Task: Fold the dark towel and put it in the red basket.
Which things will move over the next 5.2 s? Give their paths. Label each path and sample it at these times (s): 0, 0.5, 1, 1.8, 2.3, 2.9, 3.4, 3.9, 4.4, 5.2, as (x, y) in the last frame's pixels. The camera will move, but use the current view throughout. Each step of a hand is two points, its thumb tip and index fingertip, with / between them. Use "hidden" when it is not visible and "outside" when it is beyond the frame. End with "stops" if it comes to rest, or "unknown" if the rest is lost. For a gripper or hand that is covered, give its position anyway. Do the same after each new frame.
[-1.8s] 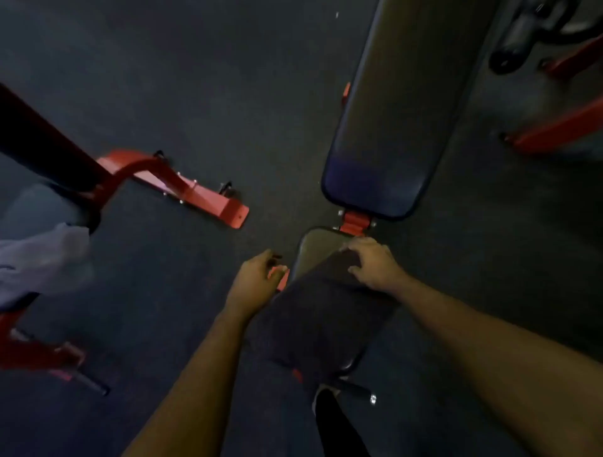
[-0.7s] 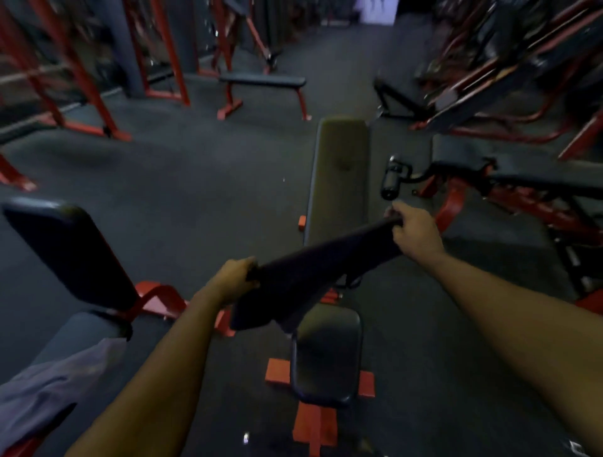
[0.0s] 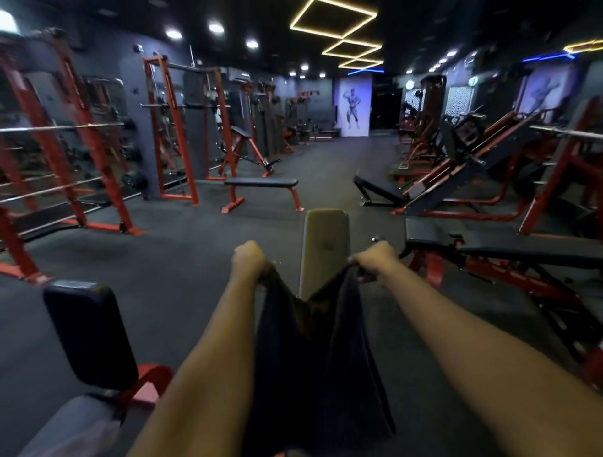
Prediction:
dark towel: (316, 367) (315, 329) (321, 344) (328, 368) (326, 439) (324, 430) (266, 422) outside hidden hidden
left hand: (275, 265)/(258, 267) (288, 243)/(294, 240) (273, 288)/(274, 289) (291, 366)/(289, 367) (307, 389)/(297, 382) (311, 390)/(291, 384) (241, 419)/(207, 407) unknown
right hand: (349, 263)/(356, 262) (310, 268)/(310, 256) (353, 253)/(349, 258) (370, 366)/(364, 371) (364, 393)/(360, 393) (339, 386)/(346, 389) (293, 399)/(296, 390) outside unknown

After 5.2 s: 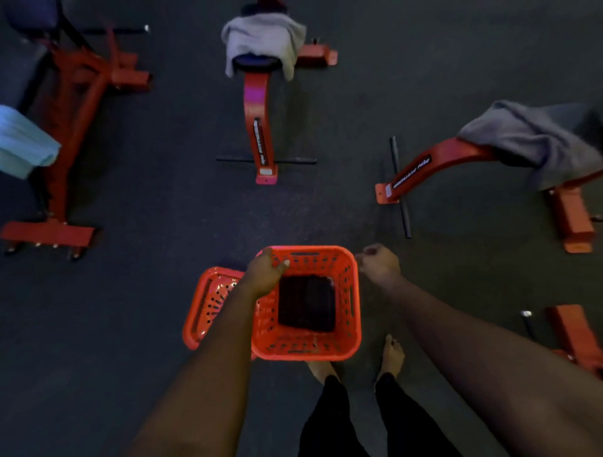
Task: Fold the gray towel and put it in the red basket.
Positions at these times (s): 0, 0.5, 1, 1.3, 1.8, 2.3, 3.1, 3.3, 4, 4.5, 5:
gray towel: (529, 139) (529, 139) (529, 139) (529, 139) (525, 145) (557, 128) outside outside outside outside outside
left hand: (287, 264)/(273, 256) (420, 122)/(405, 117) outside/(584, 70) outside/(602, 67) (555, 110)/(556, 105) (588, 67)/(582, 69) outside outside outside outside outside/(602, 62)
right hand: (354, 258)/(359, 255) (512, 157)/(516, 155) outside outside (598, 134)/(596, 129) outside outside outside outside outside outside

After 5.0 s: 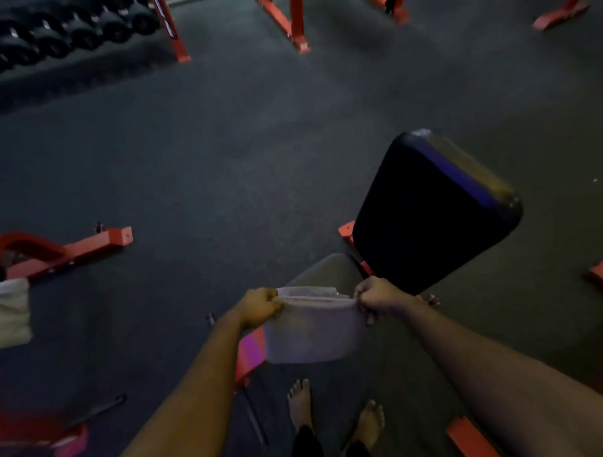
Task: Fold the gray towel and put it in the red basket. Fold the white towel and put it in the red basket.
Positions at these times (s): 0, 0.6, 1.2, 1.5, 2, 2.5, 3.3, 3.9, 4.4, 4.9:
gray towel: (314, 327) (305, 321) (220, 332) outside hidden outside outside hidden hidden hidden
white towel: (14, 313) (14, 313) (14, 313) (14, 313) (14, 313) (14, 313) (14, 313) (14, 313) (14, 313) outside
left hand: (279, 307)/(273, 315) (283, 308)/(274, 302) (168, 335)/(148, 333) outside unknown
right hand: (370, 305)/(359, 310) (324, 316)/(330, 317) (263, 300)/(267, 294) outside/(112, 447) outside outside outside outside outside outside

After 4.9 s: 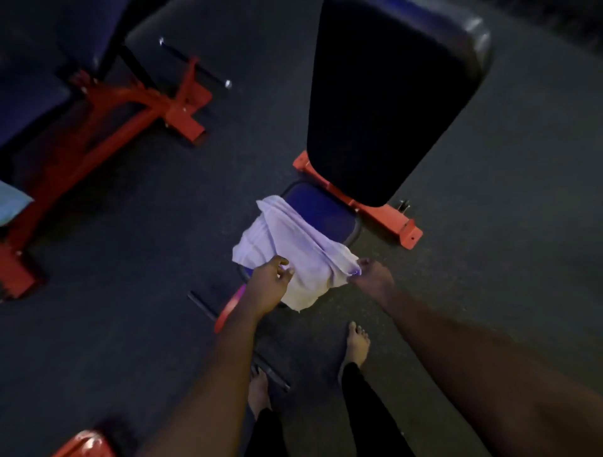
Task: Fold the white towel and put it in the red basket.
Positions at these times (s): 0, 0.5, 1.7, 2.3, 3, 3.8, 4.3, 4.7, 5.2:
white towel: (295, 253) (287, 256) (280, 172) (265, 149) (299, 267) (229, 270) (24, 402) outside outside
left hand: (292, 269)/(288, 267) (312, 292)/(308, 284) outside/(13, 123) (75, 188)/(82, 189) (257, 230)/(234, 222) (157, 306)/(147, 305) outside unknown
right hand: (345, 278)/(353, 267) (340, 274)/(346, 274) outside (320, 155)/(323, 163) (330, 222)/(338, 224) (223, 264)/(238, 259) outside outside outside

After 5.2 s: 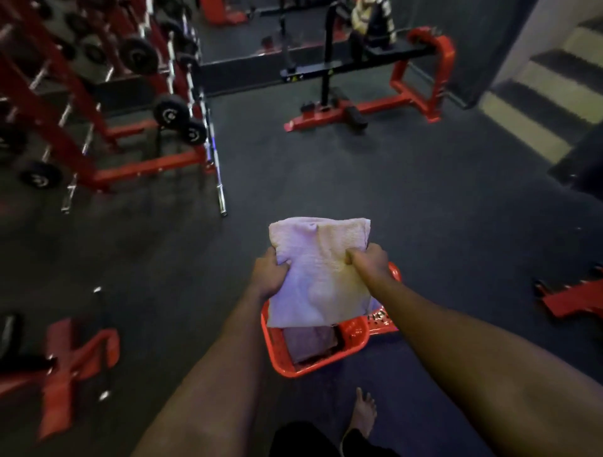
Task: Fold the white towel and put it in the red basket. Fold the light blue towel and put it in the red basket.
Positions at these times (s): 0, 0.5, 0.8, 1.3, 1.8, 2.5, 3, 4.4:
white towel: (318, 271) (313, 327) (313, 327) (313, 327) hidden hidden hidden hidden
left hand: (286, 262)/(281, 259) (277, 282)/(268, 281) (303, 230)/(297, 228) (486, 183)/(479, 182) outside outside outside outside
right hand: (349, 256)/(352, 257) (331, 266)/(334, 273) (361, 227)/(359, 231) (565, 228)/(558, 227) outside outside outside outside

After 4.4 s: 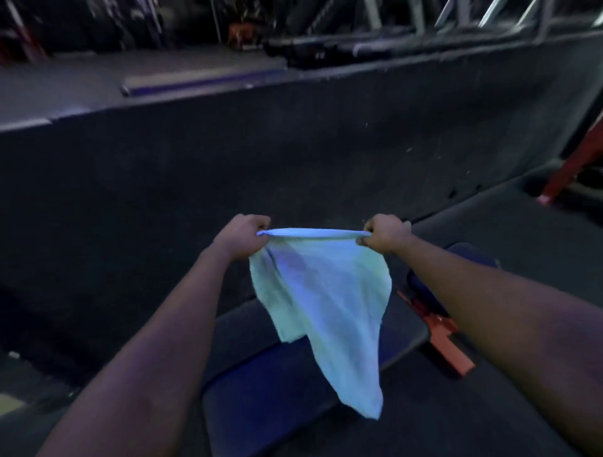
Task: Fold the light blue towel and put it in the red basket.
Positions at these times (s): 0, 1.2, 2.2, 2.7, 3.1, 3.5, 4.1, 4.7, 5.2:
light blue towel: (325, 302) (316, 268) (316, 240) (310, 253) (299, 236) (308, 253) (320, 256) (332, 245) (305, 243)
left hand: (264, 238)/(253, 238) (294, 123)/(322, 116) (264, 38)/(279, 25) (305, 121)/(305, 119) (271, 70)/(282, 56) (309, 123)/(307, 120) (281, 102)/(288, 98) (234, 123)/(232, 92) (239, 127)/(231, 112)
right hand: (354, 240)/(366, 240) (321, 146)/(325, 145) (313, 194)/(317, 194) (318, 107)/(327, 111) (317, 197)/(331, 197) (315, 112)/(312, 111) (337, 161)/(347, 161) (372, 178)/(388, 180) (383, 189)/(396, 180)

